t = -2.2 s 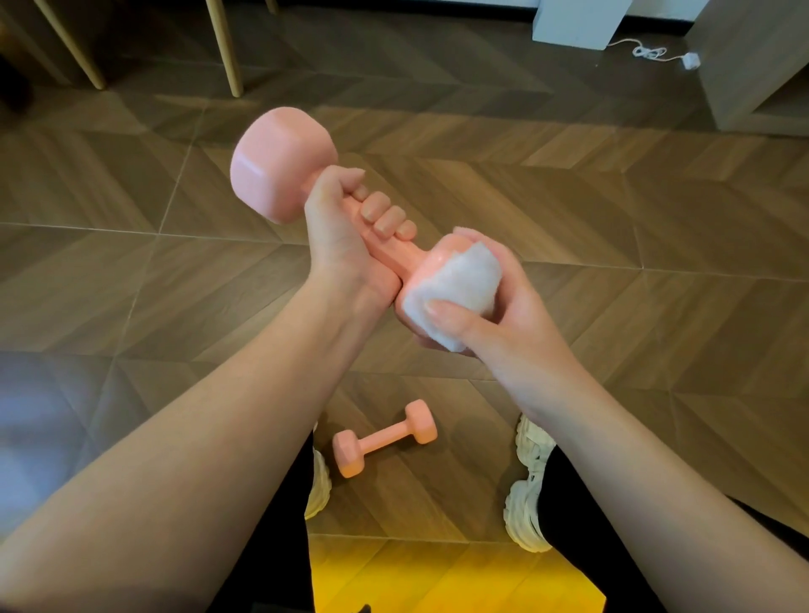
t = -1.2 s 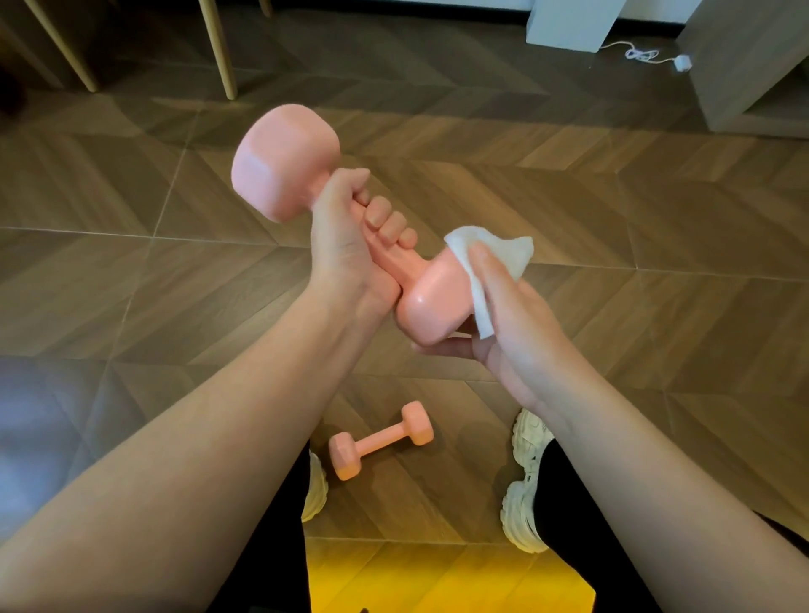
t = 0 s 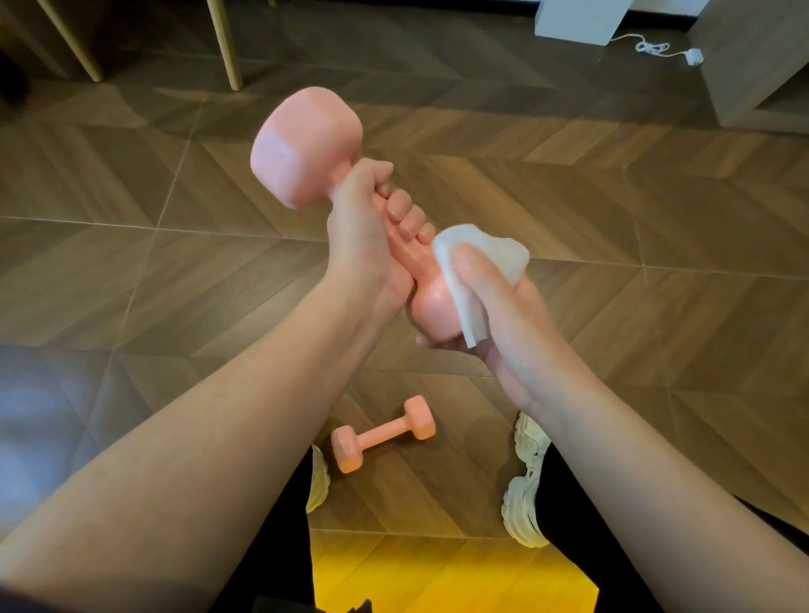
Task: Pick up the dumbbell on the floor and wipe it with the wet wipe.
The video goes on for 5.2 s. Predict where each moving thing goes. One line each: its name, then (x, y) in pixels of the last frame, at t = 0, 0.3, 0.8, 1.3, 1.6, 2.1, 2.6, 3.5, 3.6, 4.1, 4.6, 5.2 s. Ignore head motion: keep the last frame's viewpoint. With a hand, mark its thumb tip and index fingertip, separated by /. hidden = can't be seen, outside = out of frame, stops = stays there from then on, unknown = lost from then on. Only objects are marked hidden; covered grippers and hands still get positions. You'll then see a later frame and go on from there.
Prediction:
white wet wipe: (475, 272) (501, 274) (464, 279) (482, 259) (463, 276) (494, 261) (488, 270) (481, 282) (468, 291) (468, 292) (486, 277) (511, 276)
left hand: (395, 175)/(377, 199) (385, 167)/(368, 193) (384, 161)/(368, 188) (382, 165)/(365, 188) (385, 170)/(368, 194) (388, 166)/(371, 189) (392, 162)/(382, 194) (394, 171)/(381, 198) (392, 174)/(379, 199) (393, 179)/(380, 204) (399, 166)/(386, 192) (396, 164)/(383, 192)
right hand: (446, 248)/(439, 252) (464, 258)/(439, 252) (431, 276)/(433, 254) (458, 239)/(435, 249) (435, 267)/(438, 245) (474, 235)/(438, 256) (464, 250)/(441, 262) (447, 277)/(445, 258) (437, 301)/(443, 261) (437, 294)/(442, 264) (462, 259)/(422, 280) (482, 256)/(447, 260)

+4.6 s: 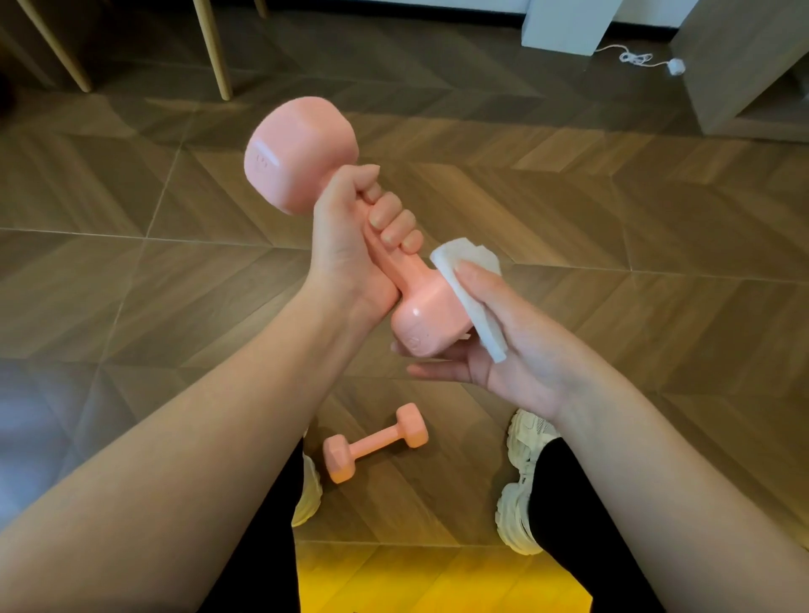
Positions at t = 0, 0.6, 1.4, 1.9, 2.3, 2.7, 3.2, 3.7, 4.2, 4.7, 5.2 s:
pink 1 kg dumbbell: (369, 231) (371, 234) (391, 234) (399, 253) (419, 240) (409, 248) (423, 238) (411, 259) (421, 256) (421, 266) (424, 253)
white wet wipe: (470, 286) (496, 284) (477, 302) (467, 329) (469, 322) (450, 335) (462, 328) (445, 336) (444, 341) (442, 347) (454, 343)
left hand: (384, 177)/(370, 203) (381, 175)/(367, 204) (409, 175)/(397, 204) (443, 203)/(413, 232) (437, 153)/(446, 199) (377, 135)/(450, 214) (390, 137)/(459, 210) (351, 143)/(452, 239) (434, 164)/(450, 231) (395, 163)/(466, 239) (407, 154)/(457, 234)
right hand: (446, 269)/(409, 289) (467, 265)/(433, 269) (450, 288)/(435, 288) (436, 314)/(414, 322) (440, 307)/(416, 313) (425, 310)/(408, 316) (438, 306)/(422, 312) (422, 309)/(411, 332) (425, 318)/(416, 334) (421, 312)/(409, 344) (435, 310)/(424, 333)

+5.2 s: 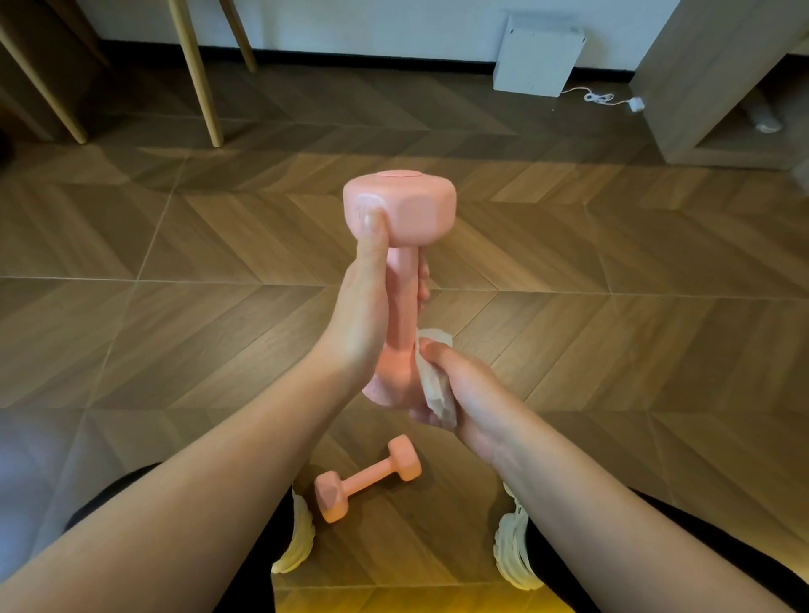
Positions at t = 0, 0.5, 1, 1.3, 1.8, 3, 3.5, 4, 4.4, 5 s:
left hand: (377, 208)/(429, 274) (342, 201)/(441, 281) (368, 188)/(443, 263) (330, 196)/(424, 274) (364, 198)/(446, 276) (399, 218)/(437, 272) (384, 205)/(430, 274) (359, 198)/(431, 260) (381, 184)/(443, 264) (376, 194)/(435, 268)
right hand: (416, 344)/(407, 366) (400, 337)/(385, 370) (399, 335)/(394, 384) (400, 335)/(389, 369) (400, 339)/(390, 369) (409, 341)/(399, 389) (391, 333)/(376, 384) (416, 346)/(400, 335) (407, 344)/(387, 332) (410, 357)/(396, 360)

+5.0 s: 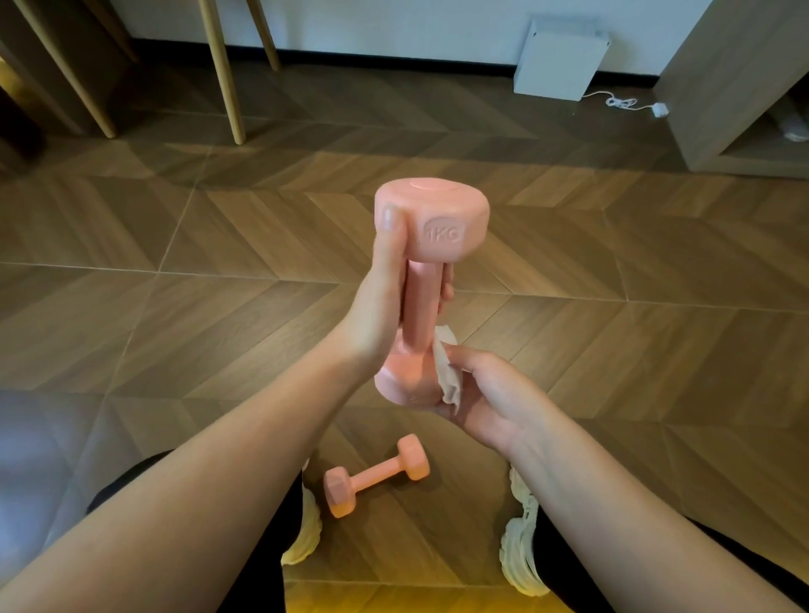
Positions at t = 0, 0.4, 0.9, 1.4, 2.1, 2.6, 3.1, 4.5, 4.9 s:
pink 1 kg dumbbell: (421, 294) (421, 293) (418, 350) (416, 370) (415, 374) (411, 385) (422, 383) (433, 364) (426, 374)
white wet wipe: (446, 367) (432, 359) (512, 305) (499, 288) (494, 289) (487, 303) (480, 286) (512, 286) (486, 312)
left hand: (405, 193)/(457, 268) (393, 198)/(466, 231) (441, 251)/(454, 322) (459, 275)/(447, 346) (454, 275)/(456, 369) (475, 302)/(453, 374) (488, 335)/(453, 386) (472, 298)/(451, 367) (469, 300)/(462, 370)
right hand: (427, 356)/(413, 359) (421, 346)/(420, 356) (495, 298)/(502, 305) (510, 297)/(475, 295) (511, 305)/(477, 290) (515, 310)/(472, 298) (516, 297)/(469, 289) (545, 305)/(486, 303) (534, 316)/(482, 301)

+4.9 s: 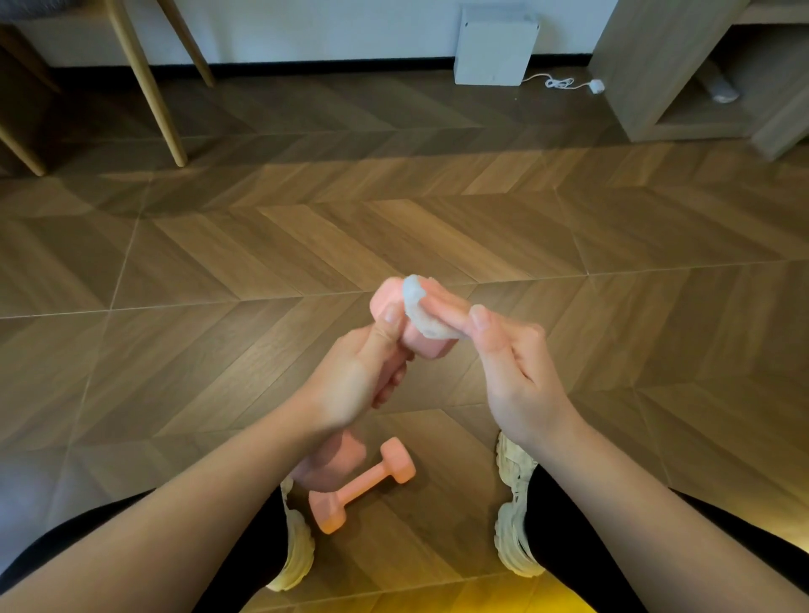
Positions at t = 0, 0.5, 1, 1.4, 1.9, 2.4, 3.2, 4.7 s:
pink 1 kg dumbbell: (373, 382) (376, 385) (371, 376) (374, 385) (373, 373) (377, 352) (372, 371) (299, 288)
white wet wipe: (425, 311) (432, 286) (433, 296) (432, 288) (418, 304) (449, 282) (438, 298) (389, 303)
left hand: (402, 303)/(413, 371) (430, 336)/(409, 393) (390, 287)/(414, 355) (433, 335)/(407, 392) (391, 280)/(423, 355) (348, 268)/(419, 327) (401, 283)/(425, 342) (307, 244)/(300, 272)
right hand: (469, 309)/(421, 300) (477, 295)/(428, 288) (474, 306)/(431, 284) (475, 304)/(427, 298) (469, 285)/(485, 261) (480, 307)/(444, 272) (487, 300)/(435, 292) (339, 332)/(381, 240)

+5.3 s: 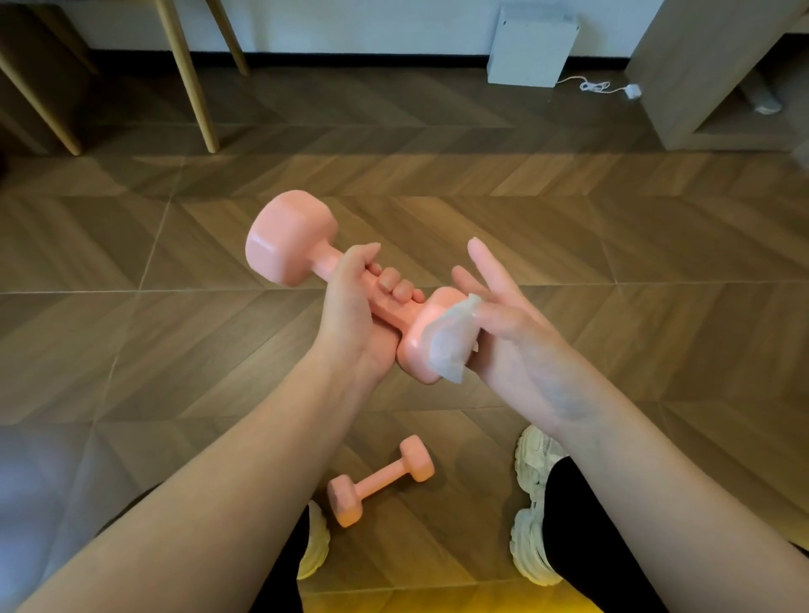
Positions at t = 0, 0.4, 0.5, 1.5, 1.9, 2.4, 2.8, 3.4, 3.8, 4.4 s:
white wet wipe: (453, 337) (436, 340) (436, 331) (440, 333) (456, 312) (445, 312) (432, 331) (440, 336) (429, 350) (438, 336)
left hand: (383, 246)/(373, 273) (386, 246)/(372, 274) (386, 245)/(372, 272) (375, 243)/(358, 266) (384, 241)/(365, 267) (365, 227)/(357, 261) (368, 230)/(358, 263) (369, 217)/(364, 255) (354, 232)/(345, 266) (364, 231)/(350, 262)
right hand: (465, 317)/(464, 235) (413, 334)/(417, 307) (418, 322)/(413, 304) (431, 328)/(421, 287) (446, 294)/(419, 291) (436, 295)/(422, 297) (416, 317)/(427, 286) (419, 329)/(444, 277) (399, 369)/(425, 286) (419, 332)/(421, 298)

